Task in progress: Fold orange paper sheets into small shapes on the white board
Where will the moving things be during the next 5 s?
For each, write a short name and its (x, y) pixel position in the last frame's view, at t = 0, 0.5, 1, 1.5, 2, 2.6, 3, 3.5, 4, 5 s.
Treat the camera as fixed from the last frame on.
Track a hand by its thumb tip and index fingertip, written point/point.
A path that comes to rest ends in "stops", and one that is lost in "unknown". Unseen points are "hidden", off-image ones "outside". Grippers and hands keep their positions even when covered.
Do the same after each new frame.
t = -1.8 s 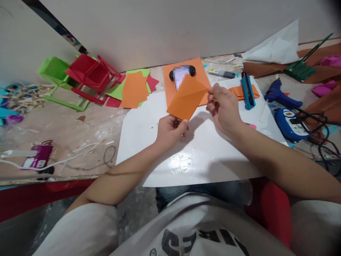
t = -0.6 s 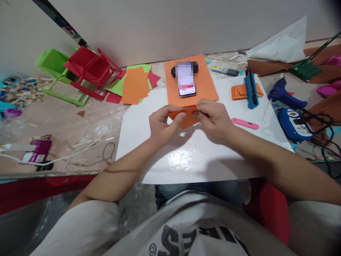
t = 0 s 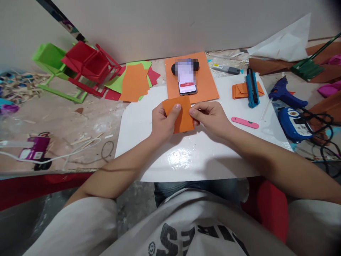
folded orange paper: (180, 114) (180, 113) (181, 113) (185, 112) (184, 110) (185, 110) (188, 106) (192, 99) (183, 91) (191, 87)
left hand: (180, 103)/(177, 109) (190, 110)/(185, 112) (196, 113)/(190, 114) (183, 104)/(175, 108) (175, 99)/(167, 107) (176, 97)/(171, 107) (183, 98)/(177, 109) (195, 113)/(191, 114) (192, 107)/(185, 113) (192, 105)/(182, 114)
right hand: (184, 109)/(191, 119) (184, 107)/(189, 117) (184, 108)/(190, 117) (187, 105)/(192, 114) (191, 106)/(191, 114) (193, 106)/(192, 114) (195, 104)/(195, 112) (198, 95)/(201, 106) (185, 104)/(194, 115) (187, 103)/(190, 116)

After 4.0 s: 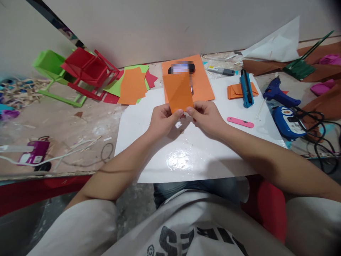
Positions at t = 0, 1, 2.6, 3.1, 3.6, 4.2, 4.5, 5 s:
folded orange paper: (178, 92) (185, 89) (181, 98) (186, 95) (174, 120) (169, 121) (167, 125) (168, 124)
right hand: (180, 105)/(190, 116) (181, 104)/(187, 117) (178, 117)/(187, 122) (181, 113)/(189, 120) (181, 136)/(179, 139) unknown

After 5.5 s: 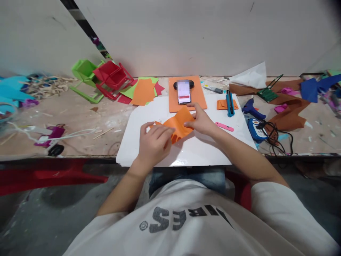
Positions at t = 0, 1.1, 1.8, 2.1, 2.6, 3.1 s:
folded orange paper: (176, 125) (177, 130) (179, 132) stops
left hand: (172, 137)/(171, 131) (172, 144)/(181, 143) (185, 147)/(187, 147) (185, 152)/(189, 149) (189, 160)/(190, 147) (187, 162)/(191, 150)
right hand: (183, 125)/(185, 107) (191, 122)/(195, 126) (197, 134)/(194, 118) (197, 141)/(198, 136) (197, 142)/(195, 140) (196, 145)/(198, 142)

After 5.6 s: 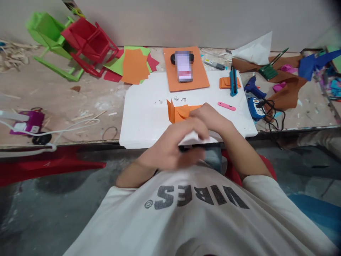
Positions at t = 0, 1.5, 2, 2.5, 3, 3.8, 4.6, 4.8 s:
left hand: (200, 164)/(205, 147) (186, 124)/(186, 116) (190, 120)/(186, 120) (186, 116)/(182, 120) (194, 130)/(195, 122) unknown
right hand: (196, 120)/(194, 124) (194, 123)/(187, 116) (191, 121)/(188, 113) (193, 122)/(192, 114) (194, 122)/(192, 112) (197, 109)/(194, 104) (189, 111)/(192, 101) (188, 102)/(193, 99)

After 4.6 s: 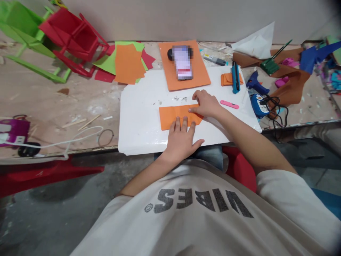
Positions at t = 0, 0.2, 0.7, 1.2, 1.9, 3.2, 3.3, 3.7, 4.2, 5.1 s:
folded orange paper: (180, 115) (181, 115) (183, 116) (185, 117) (192, 130) (191, 116) stops
left hand: (201, 138)/(193, 121) (202, 139)/(193, 121) (197, 136)/(190, 119) (190, 129)/(180, 110) (189, 139)/(193, 139) (191, 128)/(193, 127) (191, 129)/(192, 131) (197, 129)/(194, 134) (195, 126)/(192, 132) (191, 125)/(193, 129)
right hand: (189, 110)/(192, 100) (189, 101)/(193, 98) (199, 117)/(202, 116) (198, 121)/(201, 103) (208, 141)/(200, 144) (210, 124)/(204, 124) (209, 126)/(203, 125) (208, 126)/(203, 131) (209, 124)/(204, 125) (208, 125)/(204, 128)

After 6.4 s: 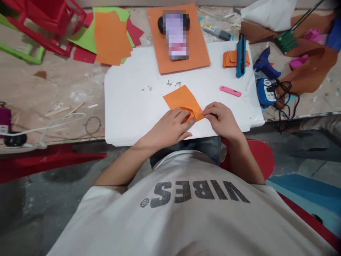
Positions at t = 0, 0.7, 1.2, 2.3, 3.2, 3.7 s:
folded orange paper: (183, 105) (184, 105) (184, 105) (182, 103) (177, 48) (177, 58)
left hand: (188, 132)/(192, 121) (192, 147)/(194, 121) (195, 146)/(190, 121) (185, 118)/(185, 120) (176, 49)/(171, 49) (170, 49)/(171, 57)
right hand: (206, 114)/(200, 117) (206, 115)/(200, 117) (207, 115)/(201, 117) (196, 120)/(191, 107) (184, 46)/(171, 45) (182, 53)/(171, 58)

